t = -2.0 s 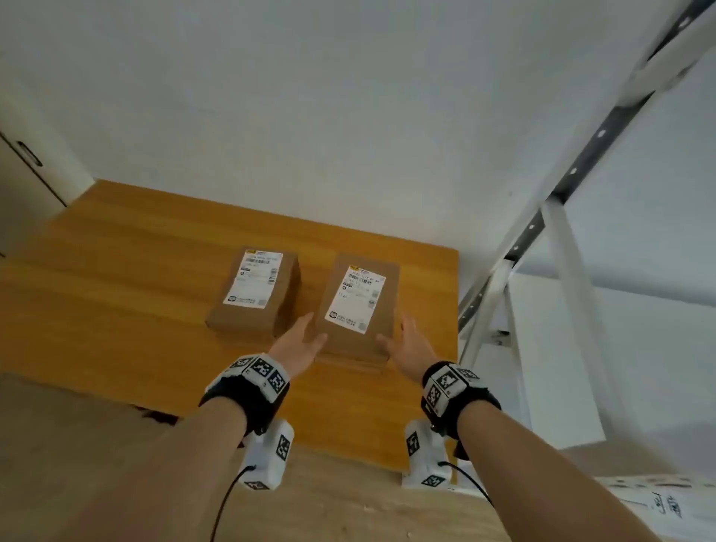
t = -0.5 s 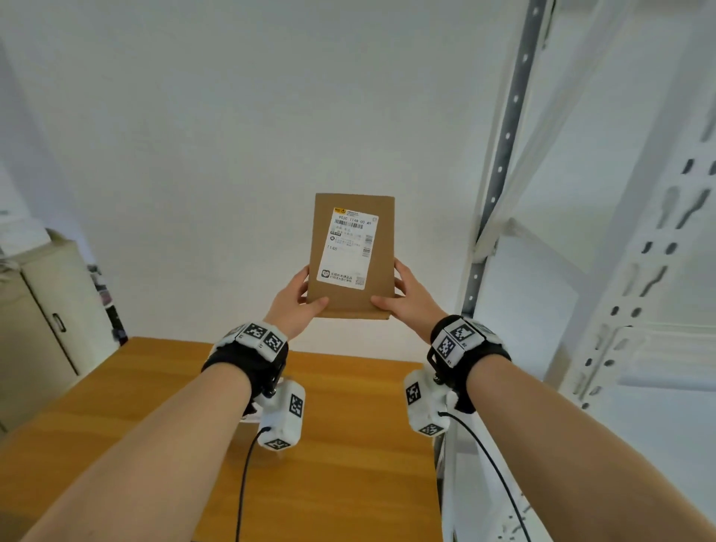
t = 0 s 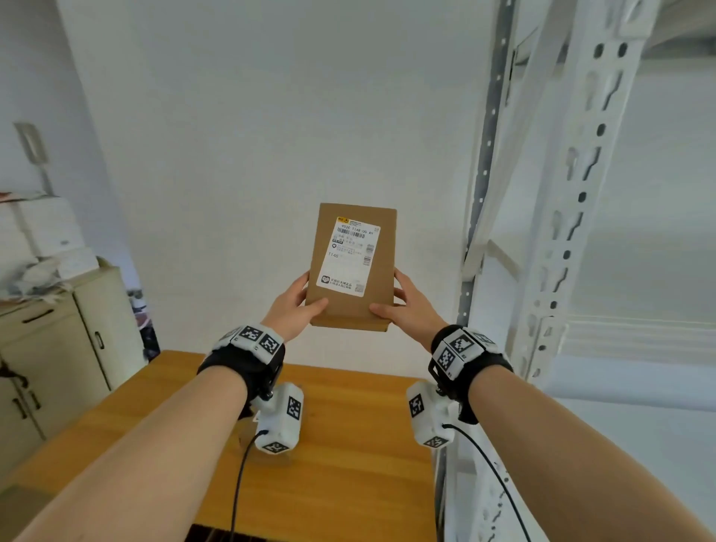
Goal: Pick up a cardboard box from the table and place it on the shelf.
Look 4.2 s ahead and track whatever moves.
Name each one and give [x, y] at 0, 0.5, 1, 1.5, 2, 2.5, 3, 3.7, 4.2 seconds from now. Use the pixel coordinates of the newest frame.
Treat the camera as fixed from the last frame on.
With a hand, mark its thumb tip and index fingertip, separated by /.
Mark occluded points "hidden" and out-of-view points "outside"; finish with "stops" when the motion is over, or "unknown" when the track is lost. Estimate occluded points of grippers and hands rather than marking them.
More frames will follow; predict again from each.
brown cardboard box with white label: [352, 266] [376, 318] [548, 392] outside [706, 215] [631, 243] [612, 253] [599, 233] [599, 233]
left hand: [328, 301]/[316, 269] [365, 400]/[339, 336] outside/[574, 478] outside outside [701, 212]/[653, 211] [678, 222]/[648, 231] outside outside
right hand: [369, 306]/[387, 265] [437, 407]/[443, 325] outside outside outside outside outside outside outside

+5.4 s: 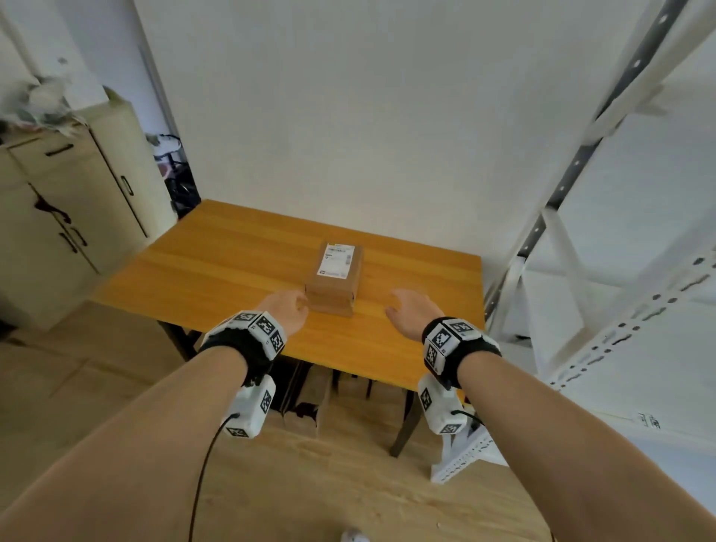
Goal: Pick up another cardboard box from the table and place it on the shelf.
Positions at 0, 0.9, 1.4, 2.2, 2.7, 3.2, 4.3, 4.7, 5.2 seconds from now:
brown cardboard box with white label: [335, 276] [335, 267] [342, 239] [364, 52] outside [415, 42] outside outside outside
left hand: [307, 304]/[304, 293] [315, 278]/[312, 269] [321, 256]/[313, 243] [328, 92]/[320, 66] [335, 56]/[322, 23] [359, 111]/[348, 66] outside outside outside
right hand: [386, 305]/[390, 289] [337, 284]/[353, 263] [346, 263]/[367, 237] [379, 107]/[408, 52] [392, 74]/[422, 3] [432, 133]/[465, 75] outside outside outside

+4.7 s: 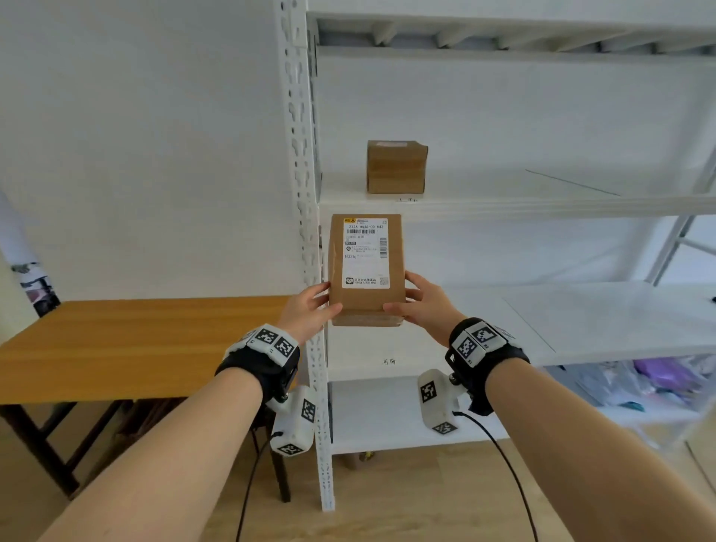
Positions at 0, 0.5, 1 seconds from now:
brown cardboard box with white label: [366, 269] [402, 299] [390, 302]
left hand: [342, 306]/[330, 283] [386, 314]/[374, 304] [378, 309]/[370, 307]
right hand: [385, 312]/[394, 274] [417, 321]/[426, 304] [402, 311]/[405, 305]

